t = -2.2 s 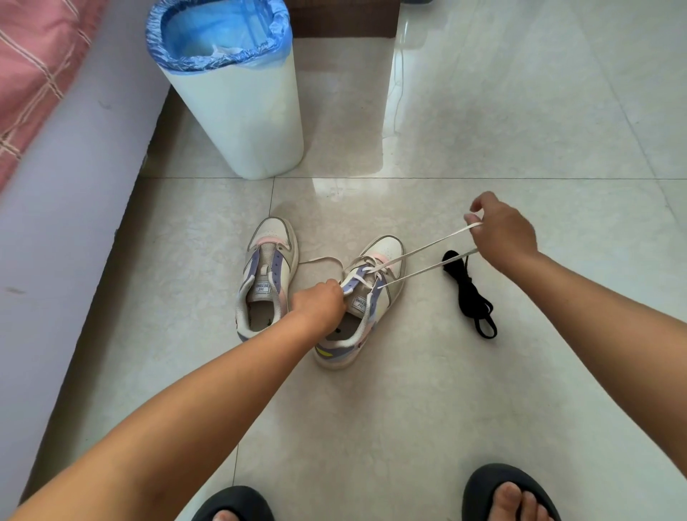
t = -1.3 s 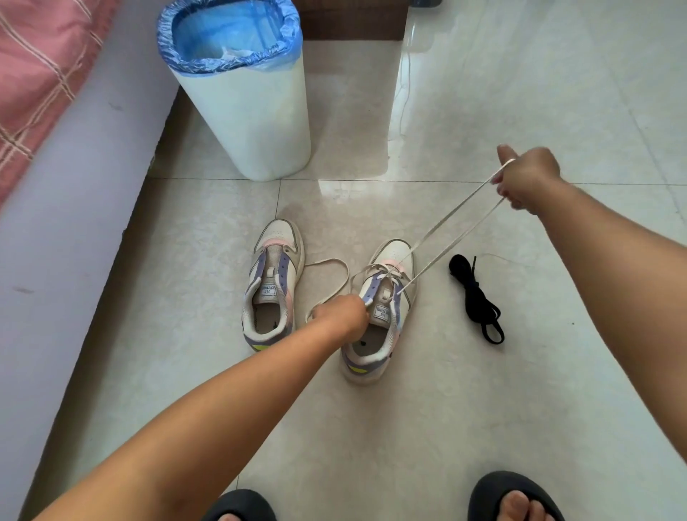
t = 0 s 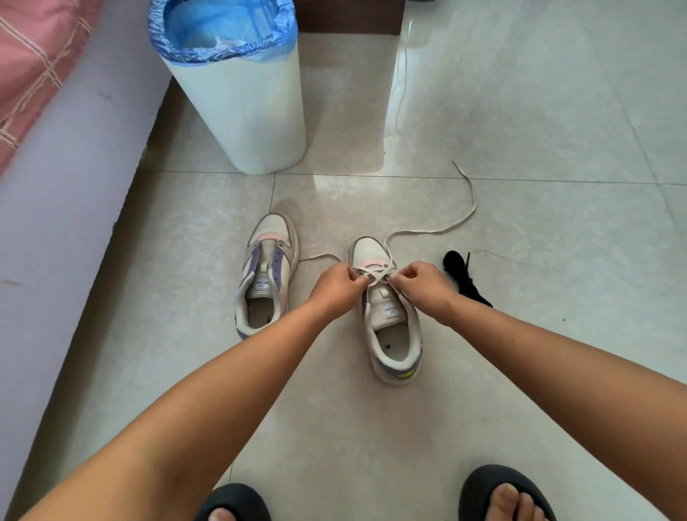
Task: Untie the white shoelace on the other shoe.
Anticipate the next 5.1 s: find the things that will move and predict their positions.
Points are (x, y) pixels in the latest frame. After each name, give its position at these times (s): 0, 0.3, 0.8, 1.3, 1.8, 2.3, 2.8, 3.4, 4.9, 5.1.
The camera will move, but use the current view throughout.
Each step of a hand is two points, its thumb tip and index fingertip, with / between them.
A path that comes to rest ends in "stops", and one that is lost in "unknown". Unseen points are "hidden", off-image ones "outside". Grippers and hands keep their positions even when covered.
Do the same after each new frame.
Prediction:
white and purple sneaker: (385, 312) (385, 310) (388, 308) (381, 298) (392, 280) (394, 284) (394, 274) (390, 273) (390, 266) (383, 273)
white shoelace: (379, 273) (378, 272) (375, 271) (380, 270) (373, 279) (374, 291) (383, 312) (370, 304) (369, 341) (369, 341)
left hand: (367, 275)/(359, 287) (367, 273)/(359, 287) (347, 266)/(344, 258) (361, 298)/(356, 286) (393, 328)/(383, 314) (383, 332)/(382, 332) (389, 356)/(396, 362) (371, 346)/(377, 331) (363, 305)/(343, 276) (356, 299)/(344, 270)
right hand: (389, 274)/(392, 280) (386, 274)/(392, 282) (390, 282)/(394, 276) (378, 306)/(392, 297) (405, 281)/(413, 275) (407, 282)/(413, 275) (416, 278)/(417, 275) (374, 296)/(375, 313) (385, 299)/(396, 298) (388, 272)/(396, 252)

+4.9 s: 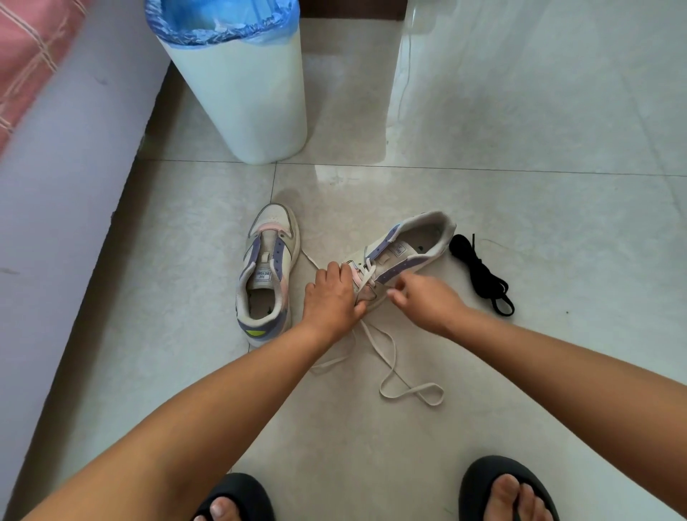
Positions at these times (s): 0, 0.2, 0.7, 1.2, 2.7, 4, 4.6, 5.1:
white and purple sneaker: (393, 258) (386, 265) (406, 355) (391, 306) stops
white shoelace: (374, 333) (374, 333) (415, 314) (413, 283) (400, 266) (395, 271) (415, 288) (423, 306)
left hand: (365, 296)/(345, 267) (359, 290)/(347, 261) (392, 312)/(368, 295) (360, 288)/(358, 289) (348, 291)/(355, 279) stops
right hand: (388, 291)/(399, 290) (391, 263)/(399, 243) (395, 293)/(407, 298) (421, 311)/(429, 322) (412, 283)/(416, 279) (443, 296)/(432, 285) (456, 332)/(444, 326) (480, 380)/(475, 377)

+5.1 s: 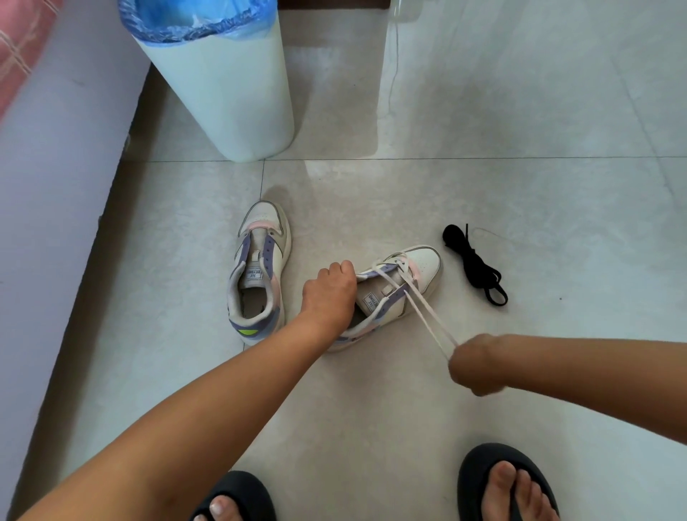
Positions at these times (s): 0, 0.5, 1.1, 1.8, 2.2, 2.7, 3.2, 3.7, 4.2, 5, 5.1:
white and purple sneaker: (381, 295) (380, 295) (388, 312) (388, 315) (387, 315) (388, 316) (381, 300) (371, 284) (411, 289) (406, 306) (407, 307)
white shoelace: (416, 299) (410, 282) (385, 277) (387, 269) (379, 272) (443, 290) (431, 290) (476, 279) (343, 228) (391, 275) (391, 278)
left hand: (336, 284)/(343, 272) (336, 284)/(343, 271) (381, 298)/(361, 291) (376, 277)/(381, 263) (386, 290)/(368, 263) (382, 267)/(379, 262) (351, 254)/(348, 244) (344, 235)/(338, 231) (266, 166)/(257, 159) (378, 285)/(373, 272) (375, 283)/(369, 276)
right hand: (474, 369)/(469, 366) (414, 321)/(418, 320) (397, 274)/(407, 272) (382, 269)/(392, 264) (380, 280)/(382, 277) (474, 284)/(495, 301) (443, 293)/(453, 272) (408, 279)/(399, 271) (449, 279)/(445, 278) (443, 285)/(446, 280) (443, 286)/(445, 281)

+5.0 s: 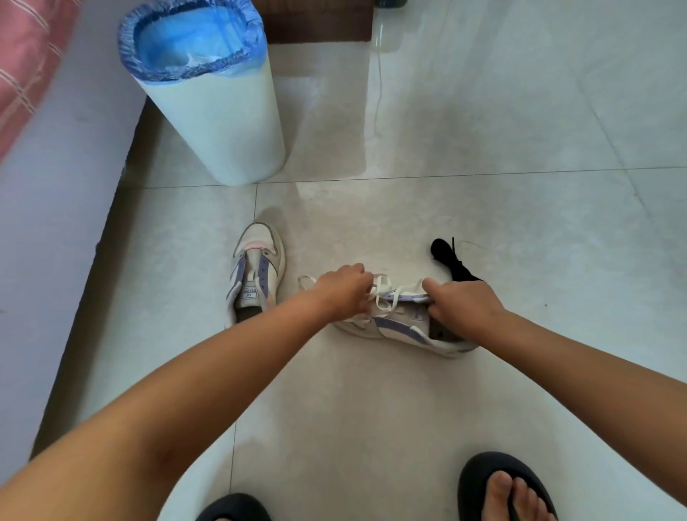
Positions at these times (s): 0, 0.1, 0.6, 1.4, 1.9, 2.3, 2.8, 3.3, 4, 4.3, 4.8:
white and purple sneaker: (399, 319) (400, 320) (410, 311) (415, 315) (432, 292) (423, 303) (402, 319) (393, 330) stops
white shoelace: (383, 290) (384, 292) (311, 248) (319, 258) (310, 290) (335, 288) (348, 300) (310, 254) (334, 273) (326, 261) (315, 244)
left hand: (372, 300)/(366, 288) (368, 299)/(362, 292) (260, 214)/(257, 210) (368, 305)/(364, 299) (267, 414)/(262, 406) (341, 281)/(336, 241) (353, 333)/(359, 330) (280, 241)/(279, 237) (315, 247)/(335, 252) (325, 257)/(340, 255) (321, 253)/(321, 251)
right hand: (434, 298)/(436, 293) (433, 298)/(435, 294) (438, 295)/(438, 289) (443, 296)/(448, 290) (458, 277)/(461, 269) (447, 295)/(459, 288) (416, 323)/(424, 297) (340, 266)/(333, 284) (319, 240)/(323, 243) (325, 227)/(324, 227) (322, 256)/(329, 270)

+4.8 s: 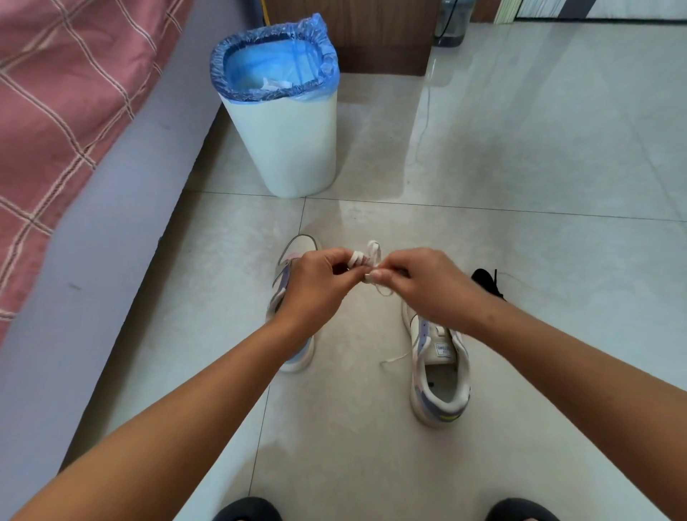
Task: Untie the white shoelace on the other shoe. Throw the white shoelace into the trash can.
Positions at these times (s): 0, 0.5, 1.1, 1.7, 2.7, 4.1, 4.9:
white and purple sneaker: (438, 352) (438, 352) (438, 352) (438, 352) (438, 352) (438, 352) (431, 339)
white and purple sneaker: (292, 301) (292, 301) (292, 301) (292, 301) (292, 301) (282, 290) (353, 322)
white shoelace: (368, 260) (365, 251) (366, 262) (377, 267) (363, 264) (269, 84) hidden
left hand: (372, 270)/(373, 267) (368, 247)/(366, 242) (359, 241)/(363, 236) (364, 255)/(367, 246) (349, 259)/(353, 252) (289, 237)/(293, 246) (336, 334)/(337, 317)
right hand: (373, 272)/(379, 287) (359, 292)/(353, 304) (369, 270)/(371, 277) (382, 261)/(384, 268) (372, 263)/(371, 274) (282, 65)/(277, 63) (430, 351)/(442, 313)

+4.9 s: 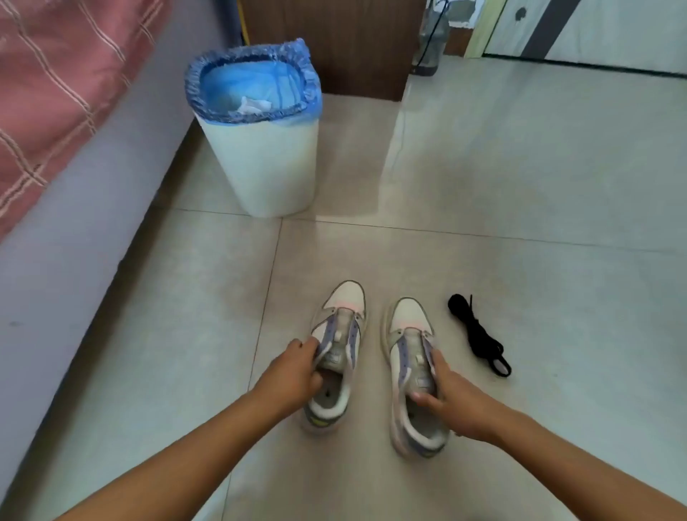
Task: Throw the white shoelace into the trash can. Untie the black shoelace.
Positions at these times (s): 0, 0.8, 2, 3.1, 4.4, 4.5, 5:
white and purple sneaker: (415, 374) (419, 349) hidden (648, 209) stops
white and purple sneaker: (335, 354) (378, 239) stops
bundled black shoelace: (480, 335) (485, 321) hidden hidden hidden hidden hidden
left hand: (317, 368)/(317, 349) (415, 462)/(433, 442) unknown
right hand: (413, 385)/(424, 344) (487, 323)/(478, 323) unknown

